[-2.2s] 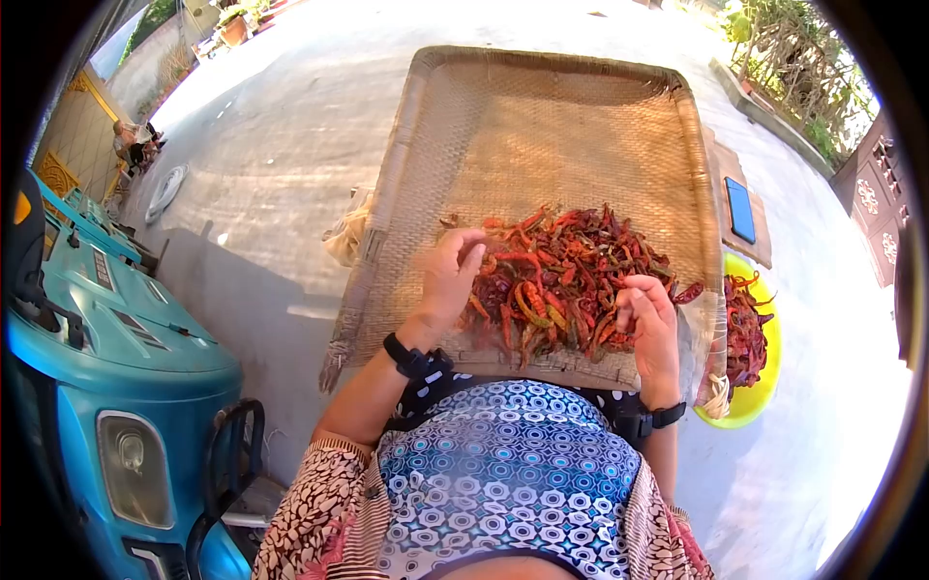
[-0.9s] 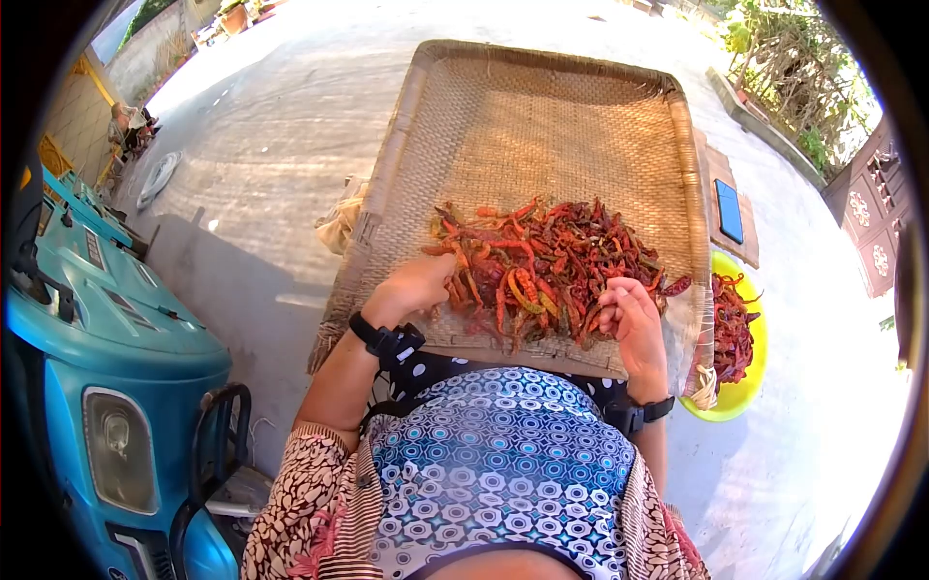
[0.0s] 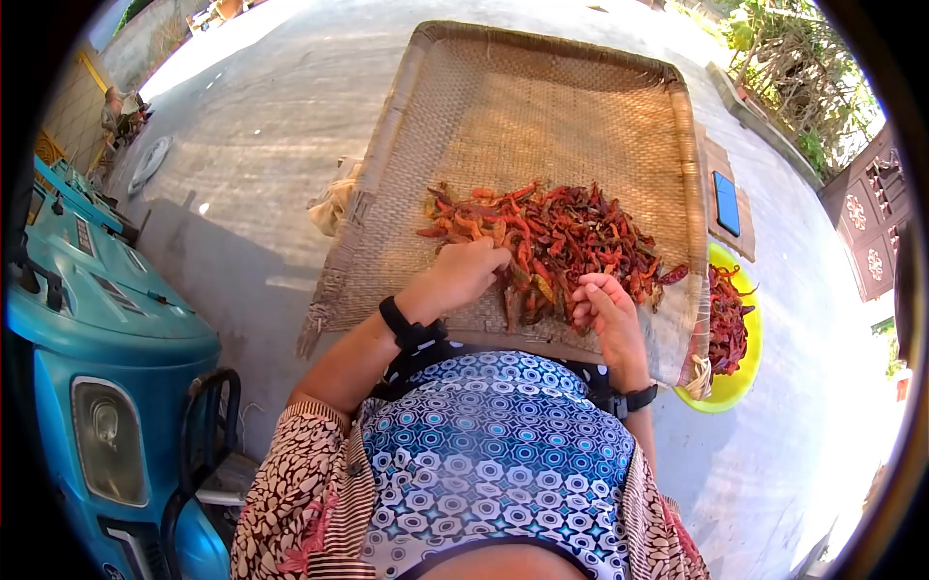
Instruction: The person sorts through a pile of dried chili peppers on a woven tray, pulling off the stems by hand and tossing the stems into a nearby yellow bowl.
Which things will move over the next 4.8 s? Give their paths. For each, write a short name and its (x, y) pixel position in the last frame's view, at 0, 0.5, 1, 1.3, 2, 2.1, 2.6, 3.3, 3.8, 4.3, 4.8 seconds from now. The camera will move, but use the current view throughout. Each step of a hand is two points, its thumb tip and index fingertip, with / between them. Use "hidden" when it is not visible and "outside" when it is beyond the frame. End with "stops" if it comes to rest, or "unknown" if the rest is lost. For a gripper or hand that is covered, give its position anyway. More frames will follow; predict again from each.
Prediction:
reddish-brown dried chili: (501, 236) (545, 284) (607, 263) hidden hidden hidden hidden hidden hidden hidden hidden
long curved orange-red chili: hidden hidden hidden (507, 245) (559, 273) (557, 278) (631, 274) (629, 243) hidden hidden hidden
bright red dried chili: hidden hidden hidden hidden hidden hidden (544, 277) (559, 263) (577, 267) (673, 258) (703, 375)
left hand: (495, 275)/(501, 265) (537, 266)/(532, 262) (521, 282)/(517, 267) (506, 287)/(504, 277) (548, 269)/(549, 272) (549, 275)/(550, 278) (527, 261)/(528, 257) (537, 280)/(545, 264) (534, 280)/(553, 267) (531, 306)/(523, 285) (525, 299)/(534, 274)
right hand: (593, 284)/(583, 278) (564, 290)/(555, 297) (613, 273)/(602, 283) (695, 259)/(677, 249) (566, 283)/(562, 292) (565, 282)/(559, 292) (645, 267)/(635, 272) (666, 260)/(655, 263) (598, 272)/(589, 271) (666, 265)/(650, 265) (612, 275)/(604, 271)

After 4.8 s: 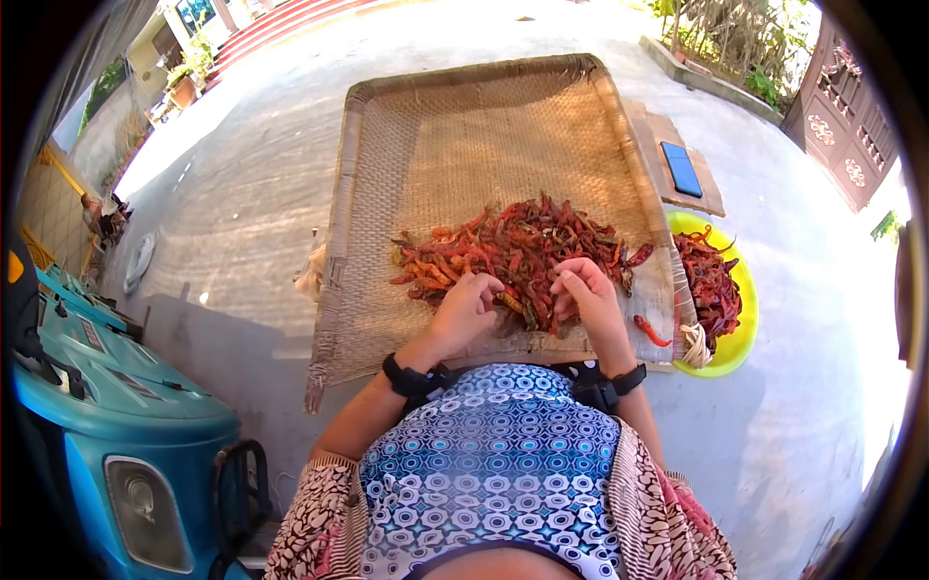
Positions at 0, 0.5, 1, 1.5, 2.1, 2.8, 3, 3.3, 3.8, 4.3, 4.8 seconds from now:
bright red dried chili: (650, 332) (650, 332) (626, 341) (697, 261) hidden hidden hidden hidden hidden hidden hidden
orange-red dried chili: hidden hidden hidden hidden hidden hidden hidden (506, 291) (574, 256) hidden hidden
left hand: (495, 317)/(497, 292) (504, 311)/(507, 285) (503, 312)/(507, 289) (507, 313)/(510, 290) (513, 318)/(517, 298) (473, 291)/(474, 265) (471, 280)/(475, 266) (493, 286)/(497, 279) (479, 289)/(481, 277) (471, 278)/(472, 265) (491, 284)/(490, 279)
right hand: (566, 273)/(559, 271) (573, 269)/(565, 274) (618, 323)/(624, 309) (697, 265)/(706, 256) (523, 307)/(522, 305) (679, 264)/(666, 254) (610, 262)/(602, 256) (519, 304)/(513, 298) (582, 268)/(568, 278) (618, 261)/(605, 255) (517, 313)/(515, 321)

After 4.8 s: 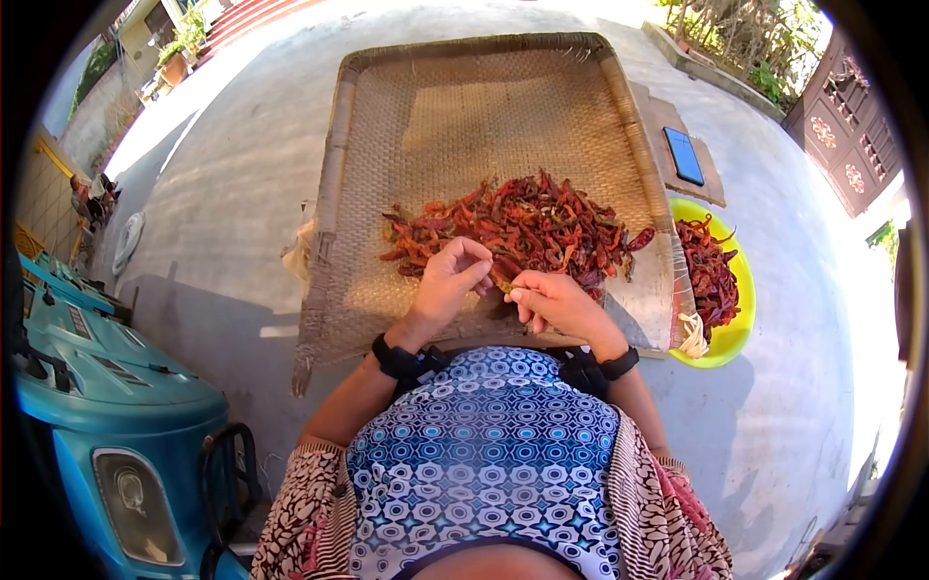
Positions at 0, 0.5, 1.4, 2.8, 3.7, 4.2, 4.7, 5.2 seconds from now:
dark red dried chili: (502, 275) (636, 244) hidden hidden hidden hidden hidden hidden
dark red dried chili: hidden (473, 280) (518, 280) hidden hidden hidden hidden hidden
red dried chili: hidden hidden hidden (532, 264) (559, 260) hidden hidden hidden
curved red dried chili: hidden hidden hidden hidden hidden (473, 276) (474, 267) (509, 286)
left hand: (487, 264)/(487, 258) (473, 290)/(473, 275) (507, 293)/(512, 268) (511, 291)/(515, 282) (480, 279)/(484, 269) (471, 286)/(475, 272) (481, 273)/(481, 259) (507, 290)/(510, 283)
right hand: (515, 295)/(512, 303) (662, 236)/(643, 235) (538, 276)/(538, 283) (528, 297)/(526, 286) (571, 258)/(558, 250) (662, 235)/(661, 221) (651, 243)/(654, 231) (518, 294)/(517, 291)

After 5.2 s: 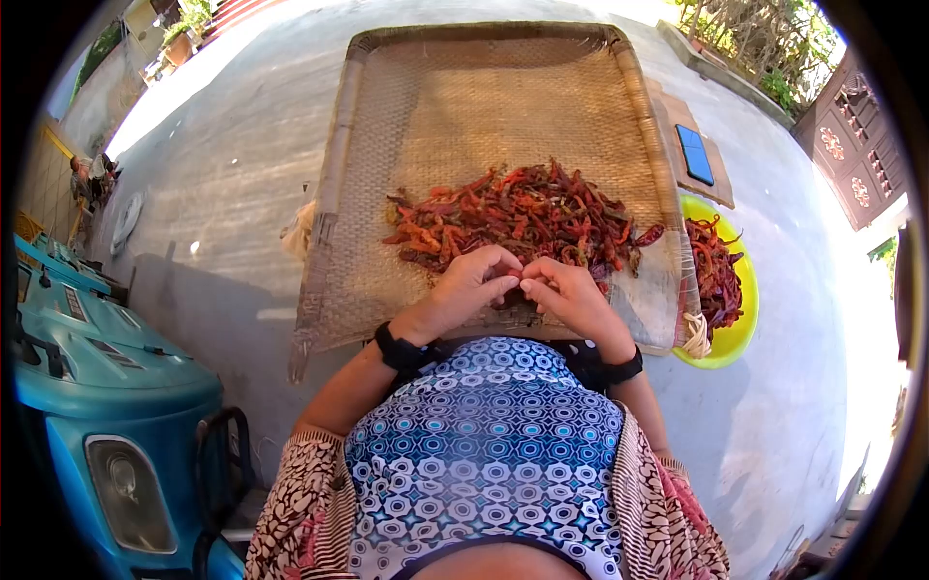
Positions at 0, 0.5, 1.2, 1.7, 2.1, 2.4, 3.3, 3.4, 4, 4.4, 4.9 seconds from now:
curved red dried chili: (517, 275) (521, 270) (559, 244) hidden hidden hidden hidden hidden hidden hidden hidden
long yellow dried chili: hidden hidden hidden hidden hidden (517, 271) (511, 268) (506, 266) (503, 248) (615, 193) (652, 253)
left hand: (515, 280)/(517, 272) (510, 275)/(516, 260) (494, 254)/(500, 248) (508, 303)/(522, 283) (506, 290)/(511, 275) (504, 275)/(507, 270) (513, 274)/(511, 272) (513, 270)/(511, 271) (515, 285)/(514, 283) (509, 296)/(514, 285) (500, 288)/(506, 269)
right hand: (526, 285)/(525, 282) (535, 284)/(535, 287) (580, 251)/(573, 257) (646, 244)/(638, 233) (599, 247)/(593, 240) (583, 251)/(577, 246) (533, 286)/(529, 286) (528, 289)/(526, 290) (536, 282)/(532, 288) (628, 226)/(613, 225) (631, 238)/(622, 230)

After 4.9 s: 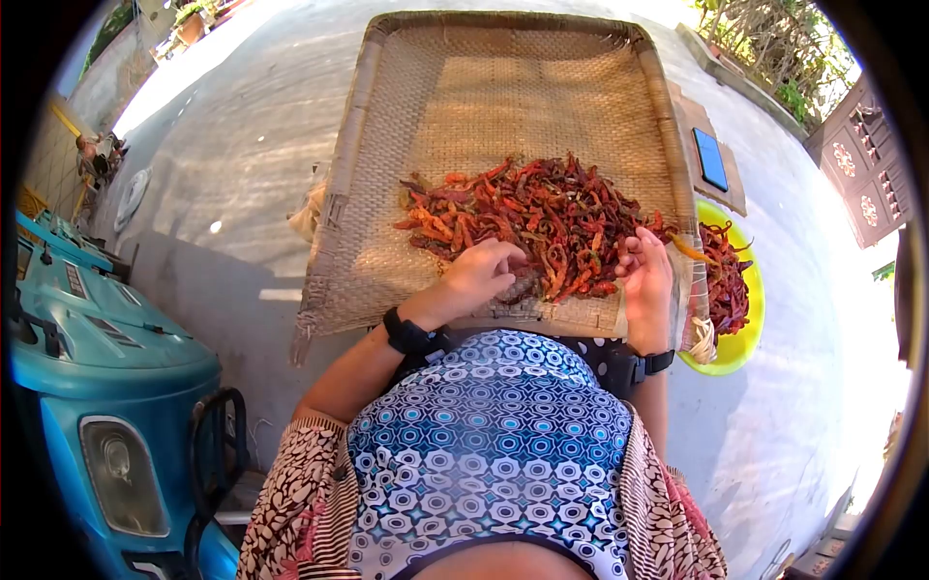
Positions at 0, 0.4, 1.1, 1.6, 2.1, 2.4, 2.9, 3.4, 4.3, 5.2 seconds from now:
dark brown dried chili: hidden (522, 278) (536, 274) (698, 215) hidden hidden hidden hidden hidden hidden
slender red dried chili: hidden hidden hidden hidden (528, 260) (539, 263) (538, 275) (553, 241) hidden hidden
left hand: (512, 280)/(520, 261) (509, 288)/(515, 274) (526, 281)/(528, 265) (517, 288)/(531, 270) (514, 268)/(519, 254) (529, 271)/(532, 256) (532, 282)/(534, 268) (513, 273)/(524, 250) (513, 287)/(518, 276) (520, 268)/(525, 260)
right hand: (646, 238)/(638, 230) (568, 261)/(560, 257) (548, 276)/(544, 272) (690, 239)/(682, 228) (589, 246)/(582, 241) (555, 263)/(549, 259) (545, 273)/(541, 276) (586, 249)/(579, 252) (603, 247)/(596, 244) (551, 273)/(551, 264)

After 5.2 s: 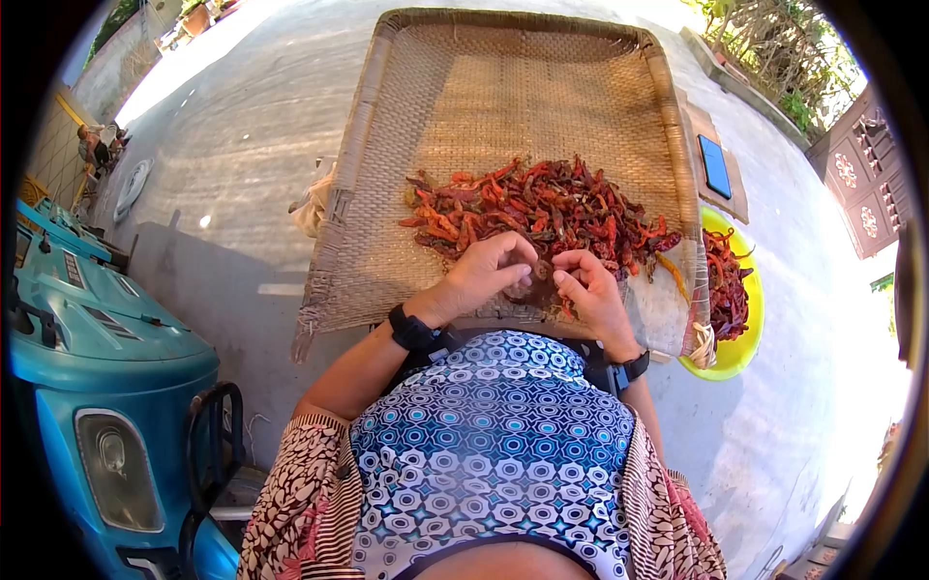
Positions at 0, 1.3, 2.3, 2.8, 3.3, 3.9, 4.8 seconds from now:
right hand: (558, 275)/(557, 265) (559, 272)/(555, 269) (563, 270)/(562, 267) (572, 264)/(568, 261) (574, 259)/(569, 258) (574, 261)/(570, 258) (568, 266)/(564, 259)

